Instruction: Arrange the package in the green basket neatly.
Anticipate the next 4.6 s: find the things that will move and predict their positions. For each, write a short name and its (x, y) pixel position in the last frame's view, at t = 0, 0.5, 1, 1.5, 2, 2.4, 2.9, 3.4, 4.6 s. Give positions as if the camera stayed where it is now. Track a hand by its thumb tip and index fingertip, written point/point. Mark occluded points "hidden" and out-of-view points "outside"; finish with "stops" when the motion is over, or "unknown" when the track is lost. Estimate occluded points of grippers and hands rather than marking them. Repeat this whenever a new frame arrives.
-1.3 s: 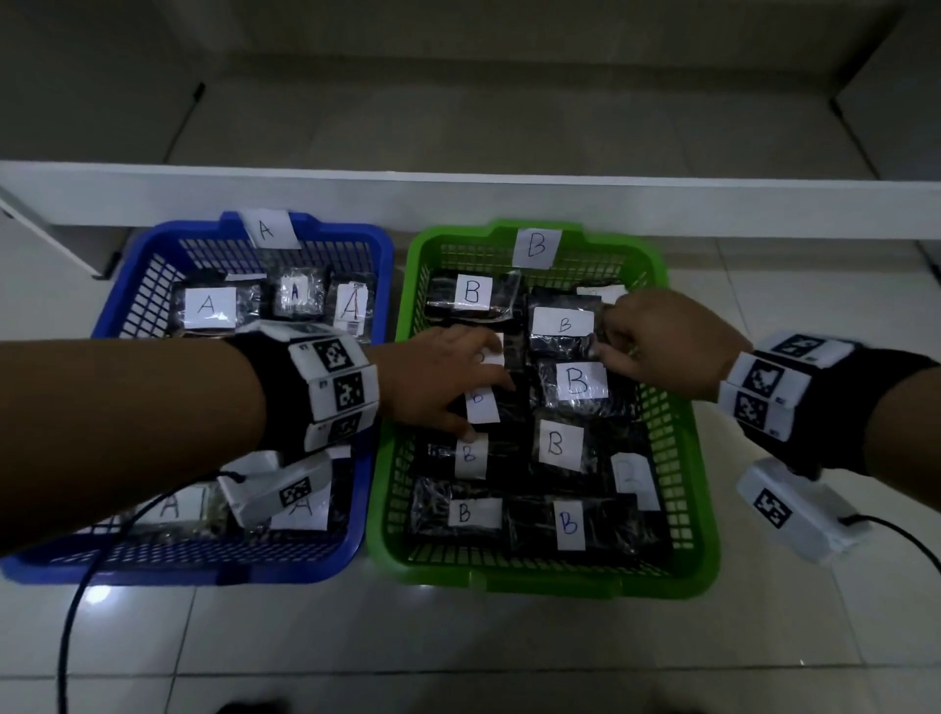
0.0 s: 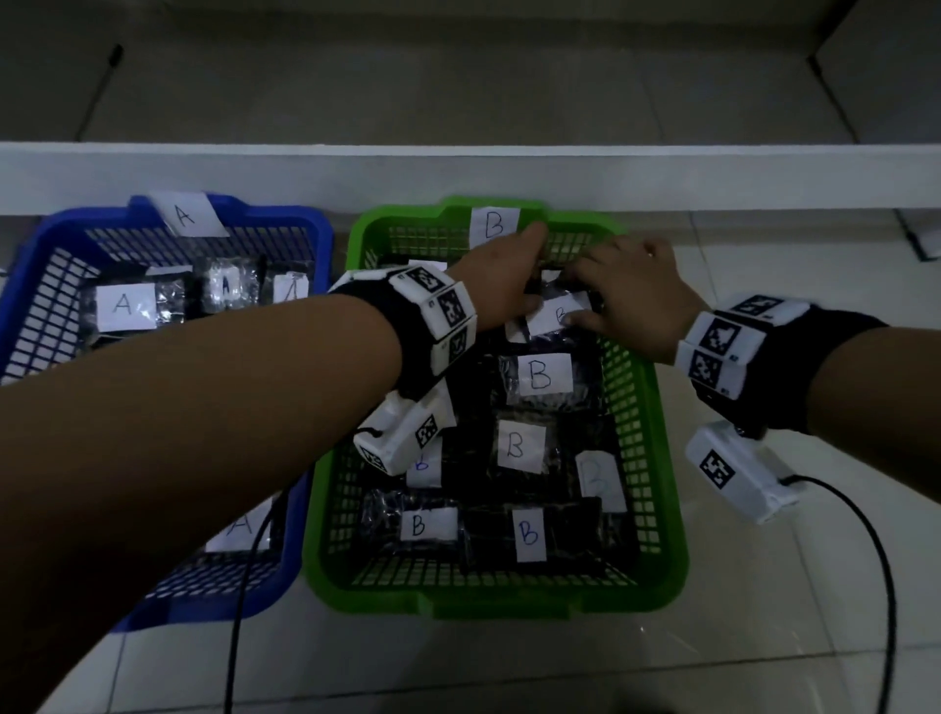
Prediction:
black wrapped package with bold B label: (428, 269) (434, 284) (485, 295) (470, 287) (468, 276) stops
black wrapped package with wide B label: (431, 342) (431, 342) (431, 342) (431, 342) (431, 342) (431, 342) (437, 342) (455, 330) (446, 347)
left hand: (536, 300)/(536, 260) (447, 306)/(452, 259) (493, 330)/(495, 270) (459, 292)/(474, 260) (434, 268)/(468, 231) (439, 290)/(471, 258) (443, 371)/(449, 310) (437, 358)/(468, 307) (424, 426)/(442, 354)
right hand: (564, 316)/(566, 278) (566, 327)/(575, 278) (557, 337)/(570, 281) (560, 336)/(560, 278) (560, 332)/(560, 279) (552, 331)/(540, 277) (544, 388)/(543, 338) (555, 382)/(548, 341) (574, 337)/(561, 294)

